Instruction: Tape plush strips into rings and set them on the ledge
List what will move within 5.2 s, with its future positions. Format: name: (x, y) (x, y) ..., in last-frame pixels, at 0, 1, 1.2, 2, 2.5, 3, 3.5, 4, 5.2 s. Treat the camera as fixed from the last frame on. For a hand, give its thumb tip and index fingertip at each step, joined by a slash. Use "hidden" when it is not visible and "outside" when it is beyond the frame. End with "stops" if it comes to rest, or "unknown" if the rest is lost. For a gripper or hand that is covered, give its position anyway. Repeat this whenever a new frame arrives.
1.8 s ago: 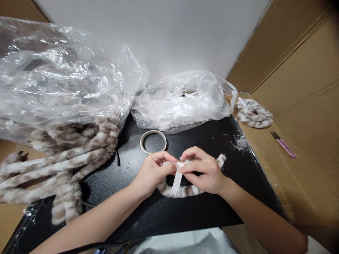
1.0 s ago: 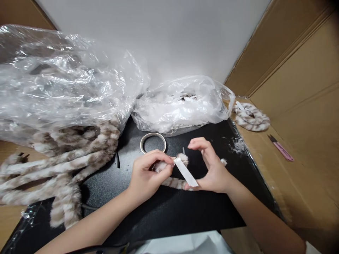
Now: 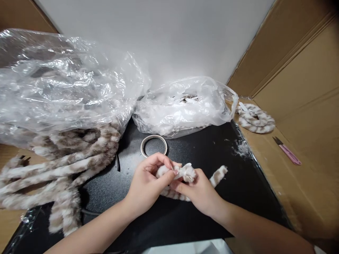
brown and white plush strip: (181, 195) (188, 194) (189, 192) (185, 192) (184, 193) (187, 202) (188, 206) (185, 207) (187, 202)
left hand: (177, 170)/(170, 172) (181, 173)/(172, 172) (178, 171)/(168, 171) (176, 165)/(169, 156) (176, 167)/(170, 145) (175, 173)/(182, 170) (170, 175)/(180, 160) (182, 176)/(180, 155) (184, 175)/(182, 174)
right hand: (168, 186)/(174, 184) (180, 168)/(180, 168) (194, 151)/(192, 140) (184, 172)/(183, 173) (183, 174)/(181, 177) (183, 173)/(191, 172) (184, 173)/(191, 172) (181, 173)/(189, 172) (182, 169)/(188, 170)

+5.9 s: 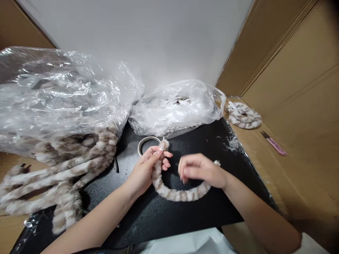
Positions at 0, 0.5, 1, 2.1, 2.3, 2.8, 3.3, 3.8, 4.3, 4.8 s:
brown and white plush strip: (179, 195) (169, 174) (176, 182) (174, 202) (175, 202) (176, 204) (176, 203) (177, 208) (182, 200) (187, 189)
left hand: (167, 151)/(163, 153) (146, 151)/(139, 156) (153, 147)/(151, 157) (169, 154)/(175, 157) (170, 157)/(172, 148) (172, 162)/(172, 152) (175, 164)/(176, 159) (173, 160)/(174, 164) (172, 157)/(175, 158) (171, 157)/(171, 164)
right hand: (182, 172)/(181, 178) (183, 153)/(171, 152) (216, 136)/(205, 142) (175, 160)/(174, 167) (175, 159)/(174, 166) (173, 161)/(173, 169) (175, 160)/(173, 161) (174, 162)/(180, 158) (174, 160)/(177, 160) (180, 158)/(182, 160)

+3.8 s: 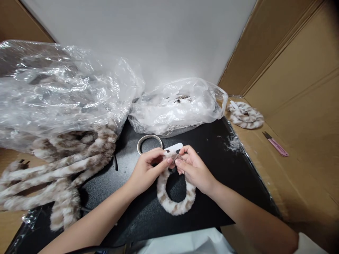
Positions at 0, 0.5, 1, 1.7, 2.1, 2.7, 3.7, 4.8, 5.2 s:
brown and white plush strip: (176, 208) (181, 199) (187, 189) (188, 199) stops
roll of white tape: (150, 146) (150, 146) (150, 146) (150, 146) (152, 149) (159, 146) (161, 146) (154, 145) (161, 147)
left hand: (172, 159)/(173, 163) (172, 156)/(175, 157) (171, 156)/(170, 163) (179, 165)/(176, 165) (159, 162)/(159, 158) (163, 159)/(165, 162) (153, 151)/(155, 156) (156, 145)/(152, 156) (168, 145)/(164, 158)
right hand: (174, 161)/(180, 157) (174, 159)/(177, 159) (179, 157)/(182, 159) (176, 159)/(175, 160) (179, 157)/(178, 159) (173, 150)/(177, 145) (169, 177)/(180, 183) (168, 153)/(166, 155) (180, 156)/(175, 157)

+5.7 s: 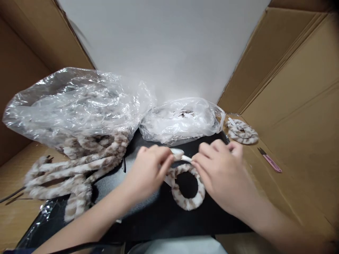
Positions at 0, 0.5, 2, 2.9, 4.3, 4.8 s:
brown and white plush strip: (189, 202) (189, 202) (189, 207) (190, 190) (178, 187) (183, 190)
roll of white tape: (171, 153) (152, 152) stops
piece of white tape: (188, 159) (200, 152) (203, 151) (203, 141) (178, 170) (180, 169)
left hand: (168, 152)/(164, 160) (157, 165)/(161, 156) (193, 173)/(189, 175) (180, 175)/(179, 182) (176, 164)/(176, 164) (175, 171)/(180, 163)
right hand: (194, 169)/(192, 176) (201, 169)/(199, 149) (189, 166)/(203, 145) (189, 161)/(203, 137) (182, 161)/(182, 149) (185, 152)/(179, 170)

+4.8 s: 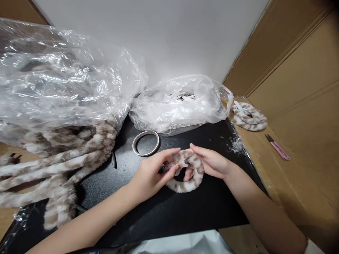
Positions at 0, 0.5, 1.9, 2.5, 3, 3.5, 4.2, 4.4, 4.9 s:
brown and white plush strip: (185, 186) (185, 187) (182, 199) (180, 205) (177, 206) (177, 203) (176, 206) (175, 204) (179, 196)
piece of white tape: (181, 162) (181, 160) (181, 158) (179, 159) (177, 161) (176, 165) (174, 173) (173, 173) (178, 168)
left hand: (175, 166)/(181, 156) (178, 168)/(187, 168) (178, 168)/(183, 165) (178, 168)/(182, 170) (177, 167)/(173, 170) (175, 169)/(169, 169) (176, 169)/(170, 167) (177, 170)/(168, 166) (173, 170)/(175, 169)
right hand: (186, 143)/(180, 164) (179, 152)/(177, 157) (182, 161)/(182, 149) (181, 161)/(184, 148) (183, 162)/(179, 163) (180, 166)/(183, 164) (183, 169)/(176, 172) (187, 173)/(181, 166) (184, 151)/(178, 166)

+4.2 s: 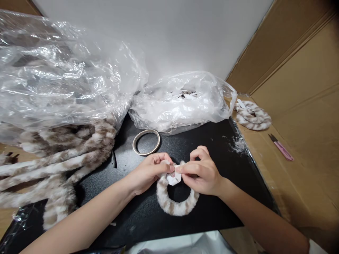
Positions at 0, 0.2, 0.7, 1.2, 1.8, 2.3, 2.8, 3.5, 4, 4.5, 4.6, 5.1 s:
brown and white plush strip: (178, 208) (177, 206) (181, 198) (182, 197) (182, 198) (180, 199) (180, 195) (182, 202) (181, 197) (181, 195) (183, 194) (189, 189)
piece of white tape: (175, 174) (174, 175) (180, 169) (181, 163) (184, 159) (181, 163) (179, 166) (179, 168) (178, 164) (180, 167) (181, 170) hidden
left hand: (178, 170)/(171, 168) (178, 171)/(170, 167) (174, 171)/(177, 171) (178, 174)/(185, 176) (178, 169)/(183, 170) (176, 166)/(174, 169) (174, 165)/(177, 167) (181, 168)/(179, 167) (183, 171)/(177, 166) (180, 167)/(176, 167) (179, 172)/(178, 170) (179, 186)/(188, 185)
right hand: (185, 170)/(178, 174) (188, 174)/(183, 168) (186, 151)/(179, 166) (180, 163)/(179, 163) (179, 163)/(190, 147) (178, 169)/(187, 159) (183, 164)/(182, 170) (183, 166)/(181, 173) (187, 166)/(182, 167) (189, 156)/(186, 154) (186, 152)/(182, 161) (181, 174)/(182, 162)

